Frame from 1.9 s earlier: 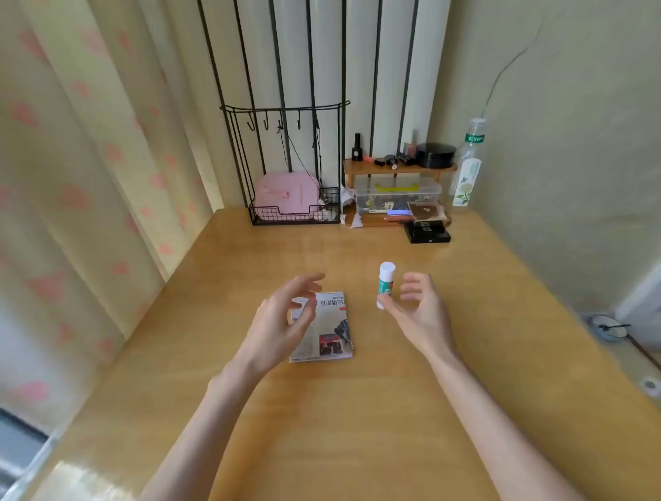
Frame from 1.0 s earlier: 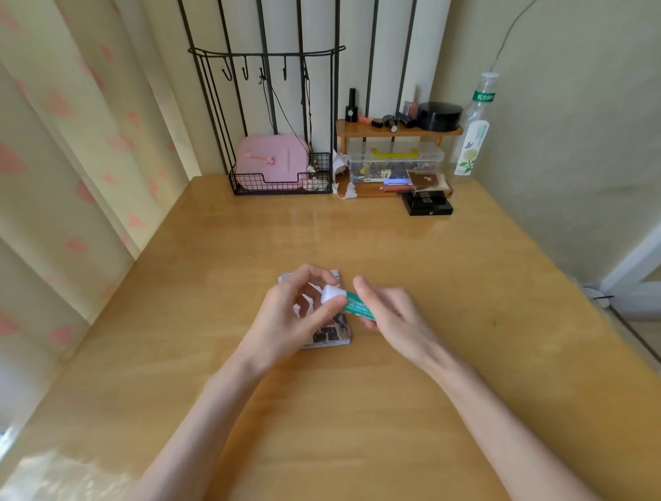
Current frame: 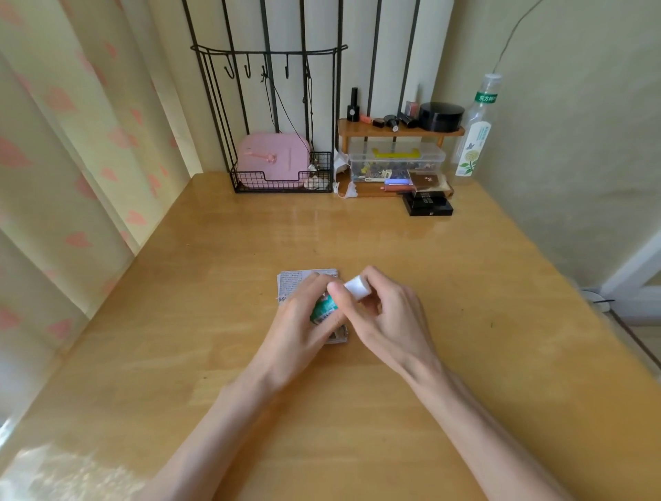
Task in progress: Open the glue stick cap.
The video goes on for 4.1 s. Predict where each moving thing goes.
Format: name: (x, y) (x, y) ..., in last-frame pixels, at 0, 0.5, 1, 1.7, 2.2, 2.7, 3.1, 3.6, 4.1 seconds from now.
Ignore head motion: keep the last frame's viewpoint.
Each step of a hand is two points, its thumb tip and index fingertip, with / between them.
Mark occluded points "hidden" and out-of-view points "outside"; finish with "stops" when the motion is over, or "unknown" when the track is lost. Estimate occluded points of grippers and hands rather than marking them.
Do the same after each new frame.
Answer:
green and white glue stick: (325, 306) (341, 310) (347, 332) (331, 327) (334, 323) (325, 354) (336, 324) (337, 343) (324, 290)
white glue stick cap: (357, 288) (374, 289) (374, 298) (371, 306) (368, 303) (363, 321) (368, 302) (368, 312) (307, 260)
left hand: (350, 300)/(347, 303) (358, 308)/(352, 321) (353, 316)/(349, 344) (350, 323)/(343, 348) (354, 324)/(353, 336) (347, 330)/(330, 362) (353, 325)/(343, 334) (347, 326)/(333, 358) (327, 290)/(340, 274)
right hand: (336, 285)/(368, 309) (351, 281)/(393, 307) (348, 290)/(370, 331) (349, 298)/(382, 325) (347, 294)/(385, 320) (338, 303)/(374, 332) (347, 299)/(382, 321) (343, 300)/(380, 331) (329, 316)/(340, 277)

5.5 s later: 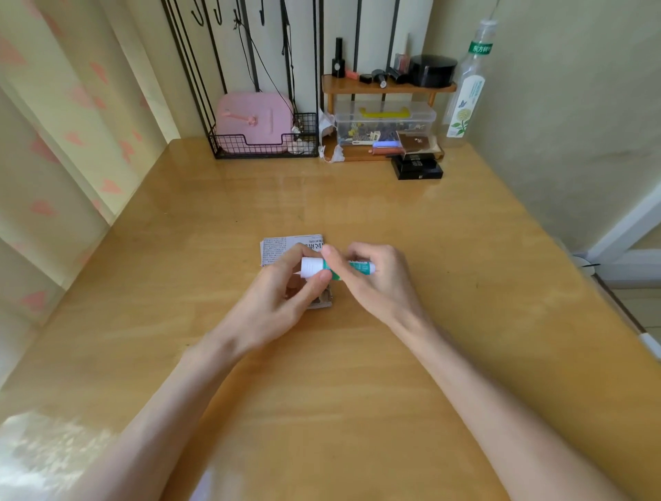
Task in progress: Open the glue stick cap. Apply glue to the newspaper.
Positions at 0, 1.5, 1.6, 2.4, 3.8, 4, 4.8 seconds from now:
green and white glue stick: (351, 269) (336, 268) (339, 259) (320, 279) (294, 273) (294, 271) (305, 250)
white glue stick cap: (312, 268) hidden (299, 253) (345, 250) (362, 262) (360, 261) (380, 228)
left hand: (328, 270)/(319, 280) (309, 247)/(285, 287) (319, 236)/(306, 286) (341, 279)/(336, 275) (312, 277)/(290, 299) (312, 273)/(292, 295) (315, 256)/(313, 249)
right hand: (324, 247)/(341, 280) (343, 252)/(362, 273) (349, 243)/(358, 270) (325, 244)/(359, 279) (351, 269)/(367, 267) (356, 273)/(350, 256) (380, 235)/(379, 225)

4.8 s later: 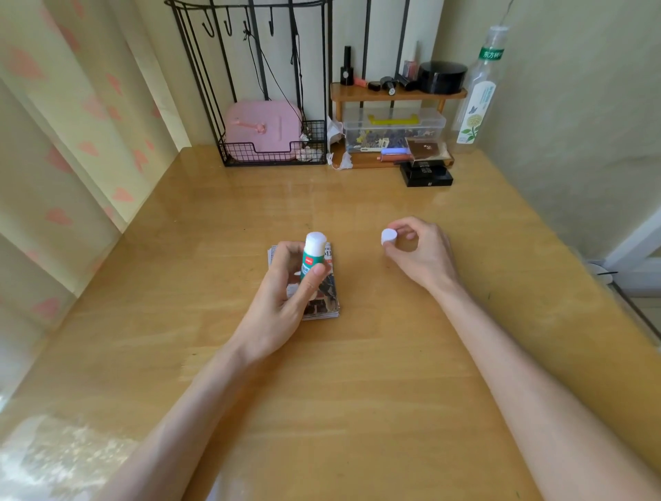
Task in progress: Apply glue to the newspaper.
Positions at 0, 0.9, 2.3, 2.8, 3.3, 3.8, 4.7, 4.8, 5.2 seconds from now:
green and white glue stick: (312, 260) (340, 263) (335, 267) (325, 263) stops
left hand: (322, 266)/(320, 259) (331, 257)/(336, 257) (325, 262)/(335, 255) (317, 257)/(327, 252) stops
right hand: (388, 244)/(387, 233) (347, 286)/(359, 269) (357, 272)/(352, 310) (345, 284)/(348, 303) (346, 285)/(350, 292) (346, 276)/(339, 304) (341, 288)/(355, 301) (346, 282)/(350, 312) (345, 281)/(336, 278)

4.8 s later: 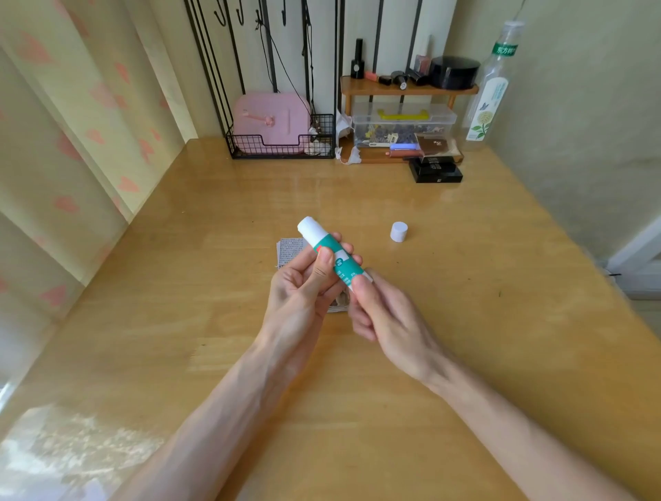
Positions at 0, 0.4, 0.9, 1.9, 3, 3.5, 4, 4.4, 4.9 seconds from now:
green and white glue stick: (336, 253) (337, 251) (382, 252) (421, 226) stops
newspaper piece with photo: (291, 251) (291, 251) (291, 251) (291, 251) (297, 274) (281, 272) (279, 272) (279, 272) (360, 273)
stack of newspaper pieces: (289, 252) (289, 252) (289, 252) (289, 252) (295, 278) (279, 275) stops
left hand: (329, 252)/(345, 242) (338, 254)/(342, 243) (370, 265)/(360, 237) (359, 261)/(348, 242) (277, 275)/(276, 248) (260, 269)/(260, 245) (248, 257)/(256, 240) (244, 255)/(256, 238) (287, 251)/(294, 238)
right hand: (360, 274)/(362, 306) (358, 274)/(348, 271) (374, 274)/(383, 263) (407, 250)/(427, 230) (302, 304)/(331, 280) (291, 303)/(293, 283) (291, 302)/(291, 297) (296, 303)/(299, 305) (387, 257)/(381, 251)

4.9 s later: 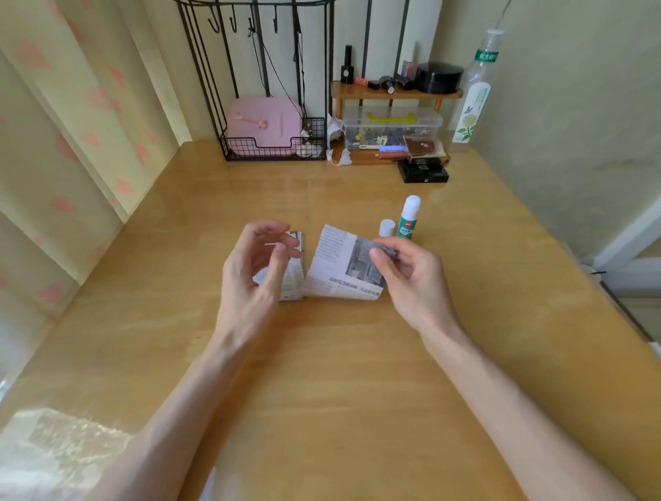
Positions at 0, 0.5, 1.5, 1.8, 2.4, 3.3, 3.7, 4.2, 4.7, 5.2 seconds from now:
green and white glue stick: (408, 220) (408, 220) (408, 220) (408, 220) (408, 220) (417, 220) (409, 230) (377, 240) (363, 249) (361, 247)
newspaper piece with photo: (348, 265) (372, 275) (374, 295) (376, 293) (386, 305) stops
left hand: (279, 245)/(286, 233) (344, 276)/(333, 250) (309, 276)/(328, 267) (344, 299)/(347, 279) (365, 324)/(362, 295) (354, 299)/(350, 274) (369, 320)/(369, 291) (376, 326)/(373, 300) stops
right hand: (375, 252)/(369, 246) (401, 263)/(400, 259) (404, 317)/(399, 310) (388, 318)/(392, 306) (406, 250)/(421, 229) (414, 223)/(406, 216) (400, 236)/(401, 231) (368, 246)/(368, 243) (357, 256)/(360, 247) (354, 256)/(357, 249)

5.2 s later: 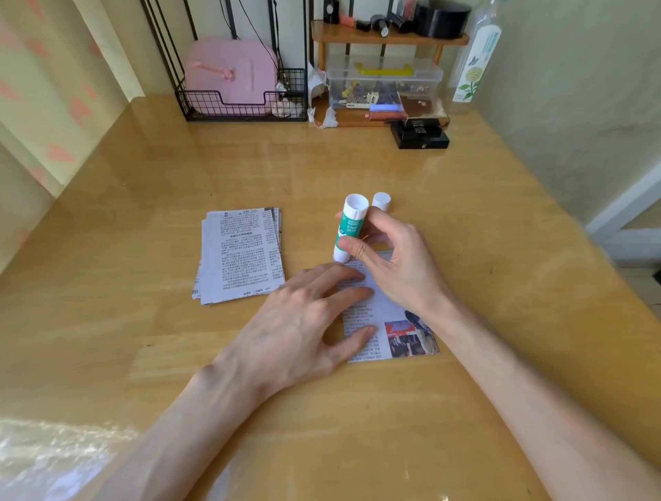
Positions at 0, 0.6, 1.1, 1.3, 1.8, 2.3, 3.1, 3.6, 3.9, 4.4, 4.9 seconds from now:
green and white glue stick: (350, 227) (351, 226) (348, 229) (353, 227) (358, 223) (355, 225) (360, 229) (368, 229) (372, 227) (380, 226) (402, 226)
right hand: (342, 237)/(345, 229) (343, 234)/(345, 228) (342, 236)/(346, 231) (347, 234)/(351, 229) (351, 231)/(357, 230) (346, 234)/(350, 229) (352, 234)/(359, 233) (360, 236)/(368, 234) (364, 236)/(372, 234) (373, 236)/(377, 232) (396, 232)/(403, 233)

